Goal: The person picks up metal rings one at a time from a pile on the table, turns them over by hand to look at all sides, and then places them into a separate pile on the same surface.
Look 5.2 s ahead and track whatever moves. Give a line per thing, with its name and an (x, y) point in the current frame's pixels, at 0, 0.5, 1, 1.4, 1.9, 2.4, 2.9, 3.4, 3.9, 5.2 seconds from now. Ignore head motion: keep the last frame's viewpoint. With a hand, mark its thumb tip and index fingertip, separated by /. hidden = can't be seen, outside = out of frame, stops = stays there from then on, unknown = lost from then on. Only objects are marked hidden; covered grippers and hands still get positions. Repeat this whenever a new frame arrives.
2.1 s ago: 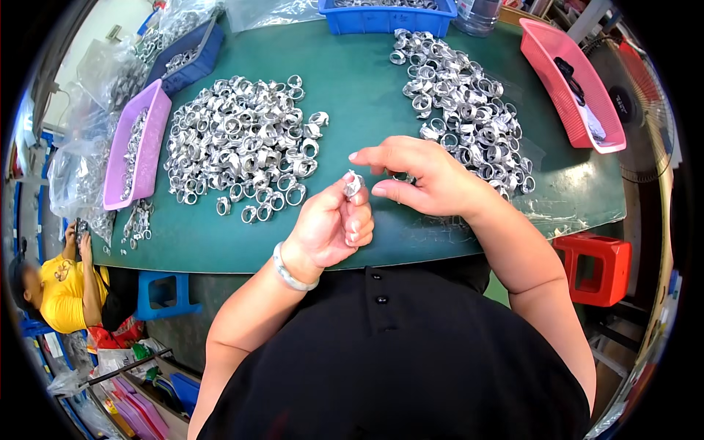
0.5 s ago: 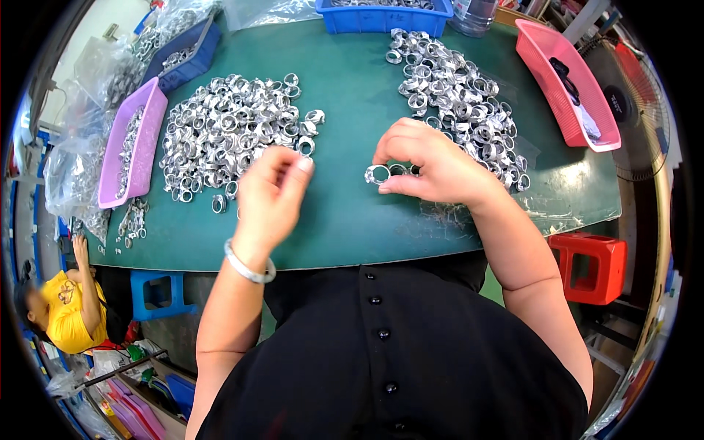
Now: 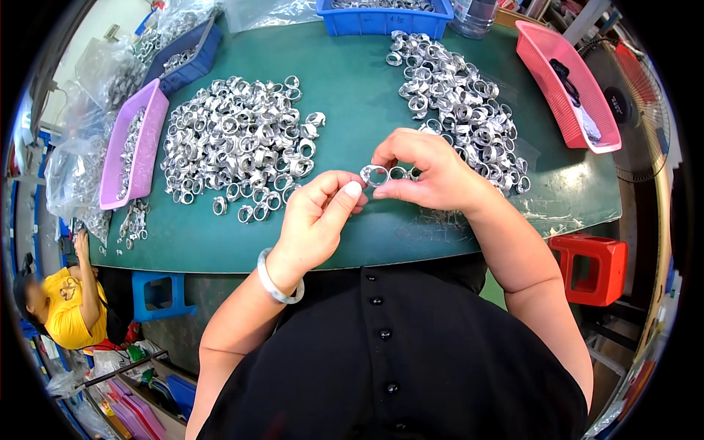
silver metal ring: (374, 176) (375, 171) (367, 176) (363, 176) (360, 176) (348, 181) (352, 179) hidden hidden hidden
silver metal ring: (398, 174) (398, 174) (398, 174) (398, 174) (398, 174) (398, 174) (398, 174) (398, 174) (382, 170) (339, 170)
left hand: (354, 186)/(363, 184) (357, 185)/(364, 180) (369, 182)/(366, 179) (367, 188)/(356, 169) (357, 193)/(352, 163) (354, 191)/(347, 166) (347, 182)/(355, 166) (251, 124)/(242, 105) (323, 169)/(322, 143) (320, 169)/(352, 171)
right hand: (379, 193)/(381, 166) (374, 195)/(384, 165) (376, 186)/(371, 168) (377, 191)/(372, 166) (376, 191)/(371, 162) (375, 192)/(369, 178) (376, 188)/(370, 180) (403, 171)/(399, 151) (394, 185)/(386, 166) (427, 202)/(409, 169)

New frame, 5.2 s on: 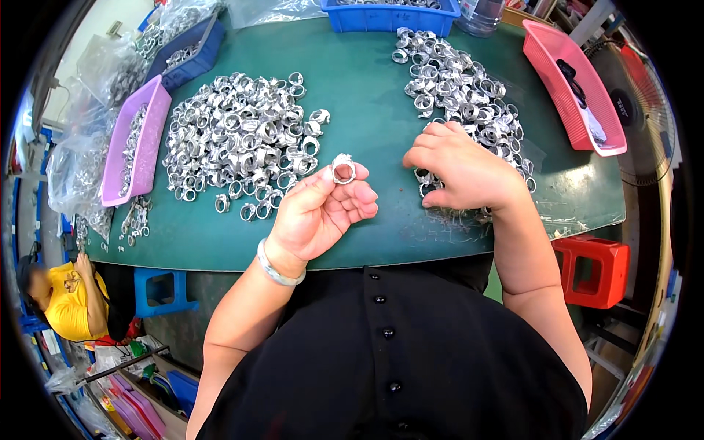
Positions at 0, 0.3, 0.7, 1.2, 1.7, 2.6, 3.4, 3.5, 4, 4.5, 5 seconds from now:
silver metal ring: (343, 169) (343, 169) (355, 172) (353, 177) (317, 169) hidden hidden hidden hidden hidden hidden
silver metal ring: hidden (417, 175) (413, 175) (415, 176) (402, 163) (374, 177) (351, 168) (350, 168) (341, 163) hidden hidden
silver metal ring: hidden hidden hidden hidden (422, 172) (422, 172) (419, 176) (419, 175) (408, 170) (390, 167) (380, 172)
left hand: (324, 167)/(357, 170) (320, 167)/(354, 166) (349, 181)/(355, 157) (354, 192)/(347, 159) (312, 179)/(311, 154) (372, 190)/(371, 165) (331, 158)/(360, 145) (331, 158)/(361, 144) (323, 155)/(355, 147) (321, 163)/(314, 141) (381, 193)/(371, 157)
right hand: (431, 202)/(414, 168) (426, 194)/(409, 173) (418, 183)/(397, 168) (422, 184)/(399, 169) (409, 172)/(386, 143) (398, 189)/(377, 144) (427, 188)/(413, 164) (427, 188)/(414, 165) (415, 185)/(408, 161) (392, 187)/(389, 155) (390, 184)/(380, 160)

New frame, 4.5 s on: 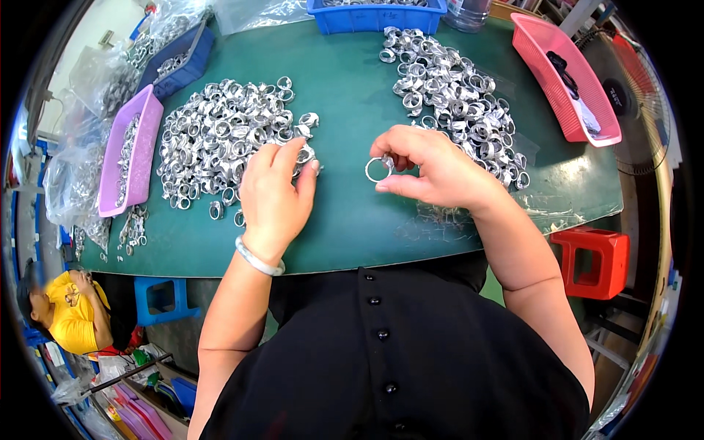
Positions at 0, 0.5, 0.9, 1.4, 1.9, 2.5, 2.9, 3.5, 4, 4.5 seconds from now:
silver metal ring: (380, 168) (370, 174) (368, 172) (361, 160) (340, 160) (330, 162) (328, 165) (340, 180) (333, 177) hidden
silver metal ring: hidden hidden hidden hidden (429, 164) (429, 164) (409, 161) (406, 158) (401, 157) (377, 169)
left hand: (312, 166)/(304, 145) (372, 195)/(361, 158) (370, 189)/(360, 161) (347, 168)/(360, 159) (316, 152)/(352, 166) (302, 155)/(344, 165) (299, 155)/(341, 168) (346, 192)/(335, 168) (334, 187)/(322, 167) (358, 195)/(342, 156)
right hand: (383, 187)/(379, 156) (381, 185)/(370, 161) (383, 178)/(361, 145) (399, 158)/(390, 131) (426, 179)/(422, 149) (426, 168)/(413, 136) (422, 161)/(420, 156) (418, 162)/(420, 153) (415, 163)/(414, 151) (392, 180)/(384, 156)

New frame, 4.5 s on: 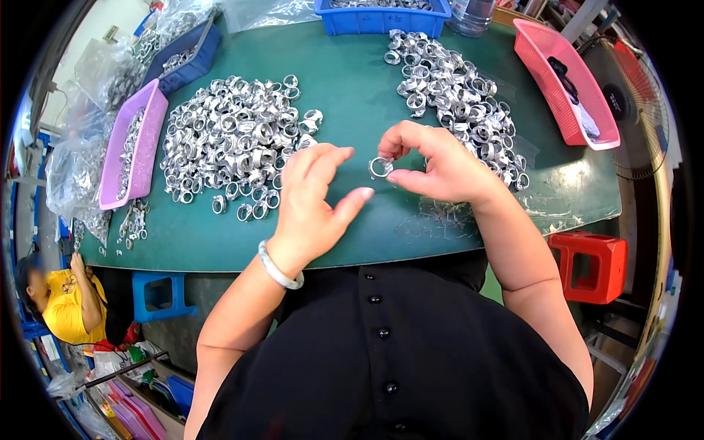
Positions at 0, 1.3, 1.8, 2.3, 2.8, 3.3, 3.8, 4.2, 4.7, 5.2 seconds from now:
silver metal ring: (381, 167) (366, 171) (366, 175) (343, 161) (332, 157) (321, 158) hidden hidden hidden hidden
silver metal ring: hidden hidden hidden hidden (417, 114) (392, 118) (388, 145) (380, 164) (367, 170) (363, 165)
silver metal ring: hidden hidden hidden hidden hidden hidden (404, 142) (396, 159) (396, 162) (394, 166)
left hand: (361, 192)/(347, 152) (369, 186)/(359, 156) (368, 189)/(356, 163) (327, 164)/(351, 158) (318, 159)/(339, 153) (294, 159)/(287, 135) (347, 179)/(344, 151) (380, 183)/(371, 149) (364, 183)/(363, 159) (363, 182)/(359, 149)
right hand: (395, 178)/(388, 154) (383, 177)/(372, 126) (385, 177)/(372, 127) (405, 145)/(397, 119) (414, 152)/(401, 130) (405, 141)/(398, 107) (403, 154)/(393, 132) (391, 172)/(371, 137) (395, 172)/(370, 130) (395, 176)/(371, 159)

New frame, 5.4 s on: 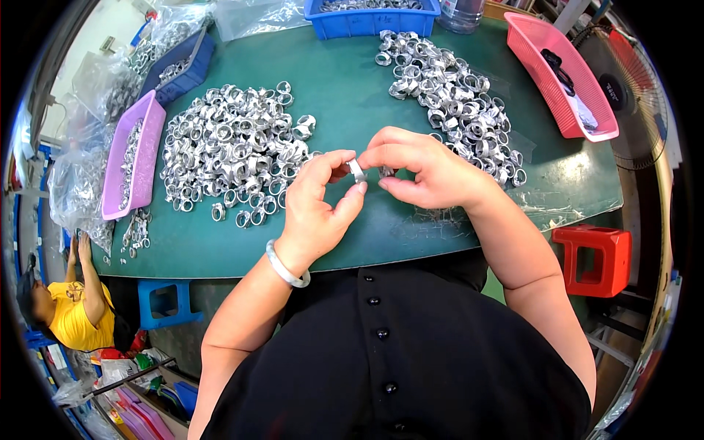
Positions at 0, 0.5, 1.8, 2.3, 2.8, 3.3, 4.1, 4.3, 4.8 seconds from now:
silver metal ring: (387, 170) (389, 165) (384, 160) (363, 167) (360, 166) (360, 175) (344, 170) (341, 169) (339, 165)
left hand: (356, 186)/(352, 157) (357, 195)/(342, 157) (371, 189)/(354, 158) (372, 183)/(357, 158) (355, 175)/(356, 157) (344, 165)/(364, 164) (323, 165)/(352, 169) stops
right hand: (388, 180)/(363, 165) (388, 176)/(369, 151) (387, 151)/(375, 123) (386, 160)/(364, 141) (377, 188)/(365, 174) (377, 182)/(372, 167) (380, 162)/(376, 154) stops

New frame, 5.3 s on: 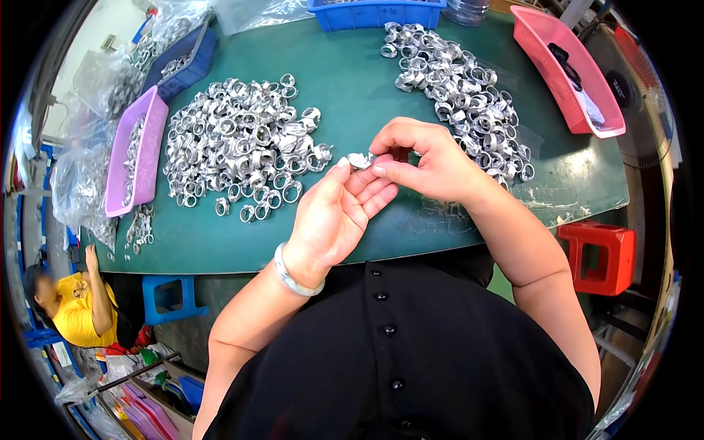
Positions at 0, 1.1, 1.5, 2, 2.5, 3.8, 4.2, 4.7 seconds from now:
silver metal ring: (361, 161) (365, 164) (363, 166) (278, 130) hidden hidden hidden hidden
silver metal ring: hidden hidden hidden (421, 147) (412, 167) (375, 174) (374, 176) (364, 172)
left hand: (340, 159)/(371, 157) (349, 167)/(368, 156) (347, 169)/(361, 144) (279, 136)/(274, 117) (342, 173)/(343, 150) (372, 185)/(369, 163) (372, 186)/(368, 159) (368, 188)/(363, 157)
right hand: (378, 168)/(377, 154) (382, 168)/(378, 153) (381, 173)/(374, 148) (429, 147)/(423, 119) (427, 165)/(417, 155) (399, 185)/(384, 167) stops

